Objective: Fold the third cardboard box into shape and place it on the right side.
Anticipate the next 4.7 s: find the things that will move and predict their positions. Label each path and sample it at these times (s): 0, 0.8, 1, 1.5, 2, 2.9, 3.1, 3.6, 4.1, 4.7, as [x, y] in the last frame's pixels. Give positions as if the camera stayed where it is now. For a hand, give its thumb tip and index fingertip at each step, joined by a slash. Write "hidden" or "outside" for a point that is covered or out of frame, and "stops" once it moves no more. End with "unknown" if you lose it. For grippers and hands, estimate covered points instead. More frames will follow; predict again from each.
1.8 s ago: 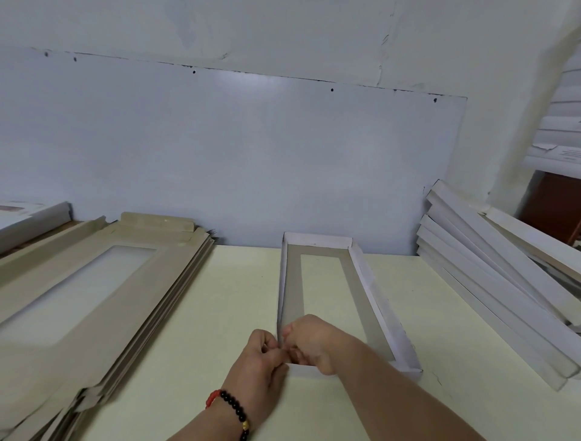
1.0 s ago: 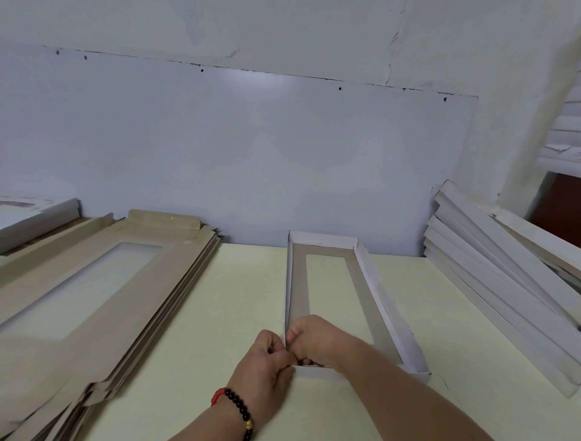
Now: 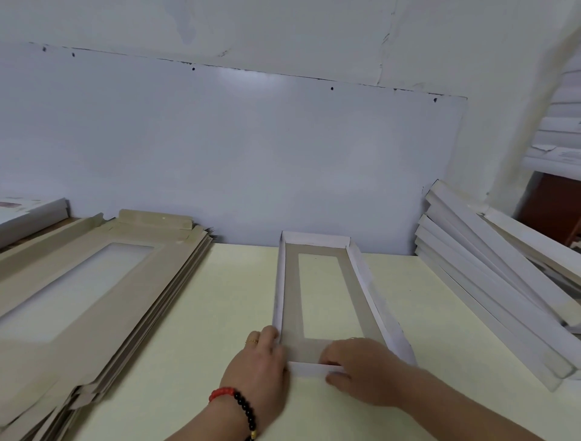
white folded cardboard box with window: [326, 292] [332, 293] [324, 295] [304, 296] stops
left hand: [284, 358]/[285, 348] [327, 363]/[324, 355] [301, 359]/[306, 351] [314, 377]/[324, 364] [313, 409]/[318, 413] [313, 403]/[319, 406] [314, 401]/[317, 407] [314, 430]/[321, 407] [310, 415]/[315, 410] outside/[319, 416]
right hand: [324, 369]/[321, 366] [340, 360]/[341, 367] [360, 381]/[354, 372] [343, 403]/[340, 385] [339, 369]/[329, 363] [334, 370]/[335, 371] [334, 374]/[330, 368] [329, 374]/[334, 370] [335, 376]/[337, 374] [341, 373]/[333, 373]

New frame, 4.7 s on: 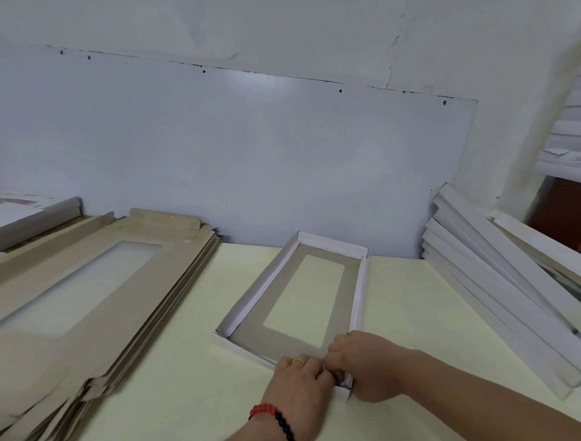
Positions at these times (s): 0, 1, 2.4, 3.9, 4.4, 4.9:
white folded cardboard box with window: [309, 296] [312, 297] [321, 299] [320, 301] [311, 313] [339, 314]
left hand: outside/[323, 416] [327, 376]/[330, 367] [278, 390]/[275, 367] [258, 346]/[271, 316] [306, 423]/[286, 418] [285, 380]/[278, 379]
right hand: [346, 374]/[338, 374] [339, 384]/[347, 374] [344, 420]/[356, 396] [358, 440]/[379, 407] [330, 425]/[334, 391] [317, 413]/[322, 397]

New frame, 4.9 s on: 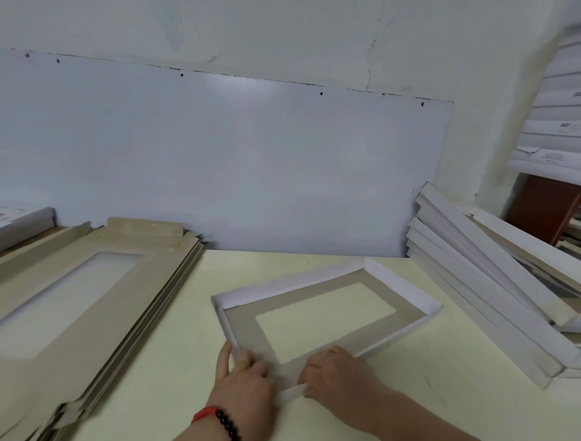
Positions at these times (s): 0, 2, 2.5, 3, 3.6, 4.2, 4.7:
white folded cardboard box with window: [327, 318] [317, 325] [321, 323] [315, 321] [299, 325] [320, 345] [305, 341]
left hand: [273, 390]/[267, 388] [306, 382]/[315, 381] [307, 422]/[310, 436] [269, 389]/[274, 374] [312, 437]/outside [311, 414]/[314, 423] [165, 397]/[192, 386]
right hand: [307, 422]/[312, 405] outside outside/[328, 435] outside/[405, 429] unknown

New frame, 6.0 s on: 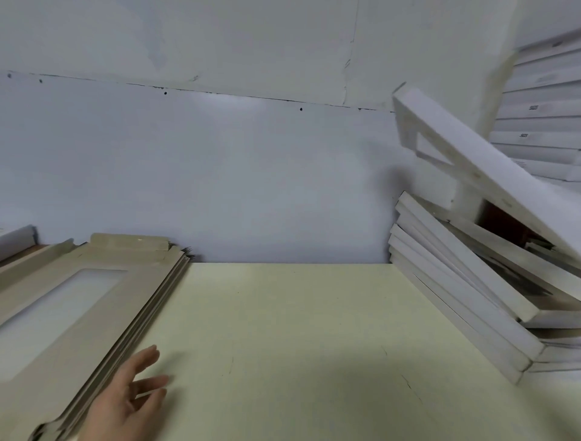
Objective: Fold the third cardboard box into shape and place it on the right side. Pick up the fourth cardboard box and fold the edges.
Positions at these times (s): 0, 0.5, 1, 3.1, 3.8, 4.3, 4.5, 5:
flat brown cardboard box blank with window: [45, 320] [45, 320] [45, 320] [59, 300] [106, 277] [150, 255] [202, 261] [307, 321]

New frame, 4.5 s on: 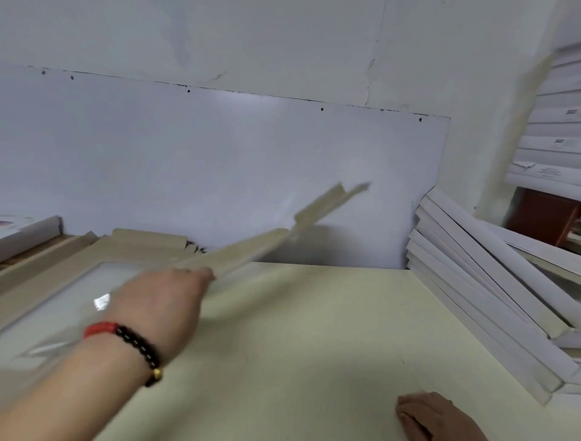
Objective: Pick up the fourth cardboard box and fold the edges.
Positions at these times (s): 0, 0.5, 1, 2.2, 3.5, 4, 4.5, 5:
flat brown cardboard box blank with window: [227, 259] [329, 325] [323, 343] [325, 341] [326, 363] [327, 364] [329, 363] [338, 401]
left hand: [192, 281]/[222, 262] [277, 406]/[281, 409] [264, 425]/[280, 418] [233, 379]/[214, 335] [306, 380]/[311, 339] [227, 350]/[215, 322] [188, 335]/[173, 309] [204, 321]/[207, 309]
right hand: [396, 407]/[396, 419] outside/[402, 440] [371, 415]/[354, 374] [449, 388]/[461, 357] [309, 375]/[303, 339] [423, 369]/[426, 341] [474, 377]/[488, 351] [464, 370]/[447, 342]

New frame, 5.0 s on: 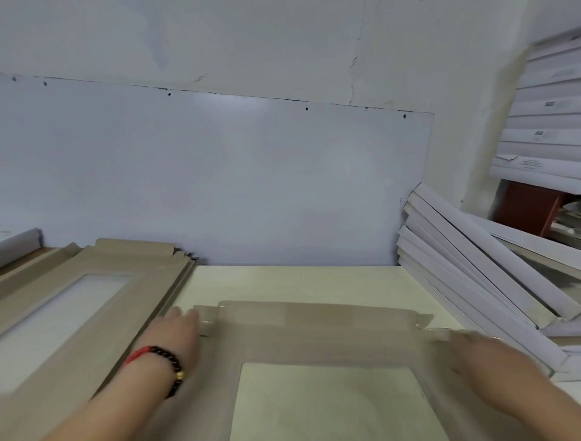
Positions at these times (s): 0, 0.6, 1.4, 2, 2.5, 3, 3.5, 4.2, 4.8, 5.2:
flat brown cardboard box blank with window: [333, 405] [339, 401] [329, 399] [335, 403] [329, 382] [323, 359] [316, 335] stops
left hand: [193, 331]/[196, 318] [309, 364]/[302, 321] [240, 330]/[211, 307] unknown
right hand: [457, 365]/[439, 337] [300, 350]/[290, 318] [434, 341]/[445, 323] unknown

